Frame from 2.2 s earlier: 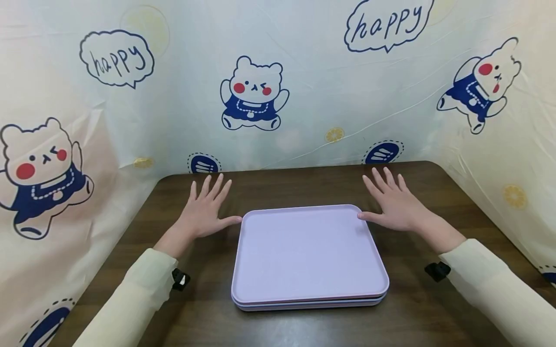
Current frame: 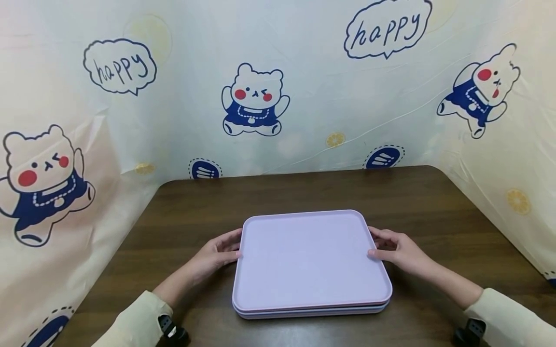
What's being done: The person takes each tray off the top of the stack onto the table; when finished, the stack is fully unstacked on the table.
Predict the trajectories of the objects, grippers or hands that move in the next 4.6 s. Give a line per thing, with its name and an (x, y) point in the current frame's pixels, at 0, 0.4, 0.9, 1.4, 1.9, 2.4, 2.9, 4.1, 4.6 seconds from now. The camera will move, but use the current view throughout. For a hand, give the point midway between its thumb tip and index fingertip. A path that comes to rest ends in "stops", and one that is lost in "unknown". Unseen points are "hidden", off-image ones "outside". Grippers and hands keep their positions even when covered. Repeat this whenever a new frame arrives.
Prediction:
lavender plastic tray: (309, 258) (310, 257) (311, 254) (313, 250) (315, 248) (314, 231) (312, 203) (301, 187) (303, 188)
right hand: (361, 239) (360, 238) (361, 231) (361, 223) (362, 219) (364, 208) (360, 185) (338, 170) (339, 177)

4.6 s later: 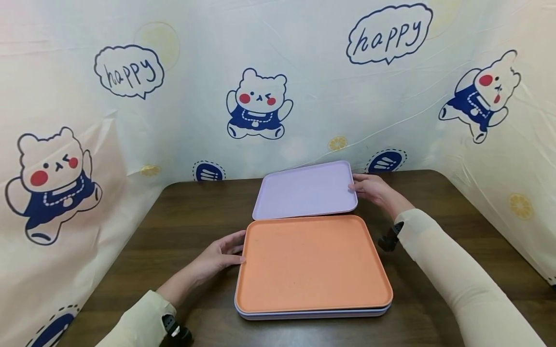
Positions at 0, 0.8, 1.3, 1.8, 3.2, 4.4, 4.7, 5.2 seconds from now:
right hand: (342, 180) (344, 192) (344, 196) (343, 198) (364, 223) (363, 247) stops

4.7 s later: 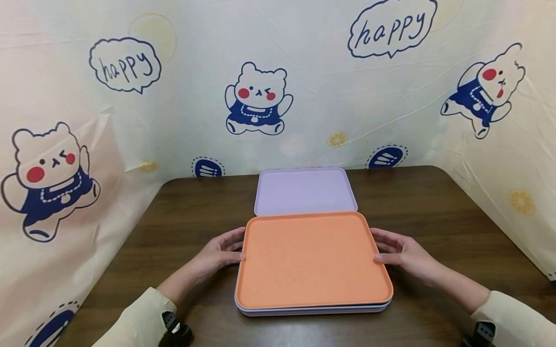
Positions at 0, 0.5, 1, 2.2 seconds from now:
orange plastic tray: (312, 258) (312, 256) (314, 251) (319, 246)
blue plastic tray: (313, 309) (314, 305) (315, 299) (360, 290)
right hand: (363, 243) (363, 242) (364, 237) (369, 228)

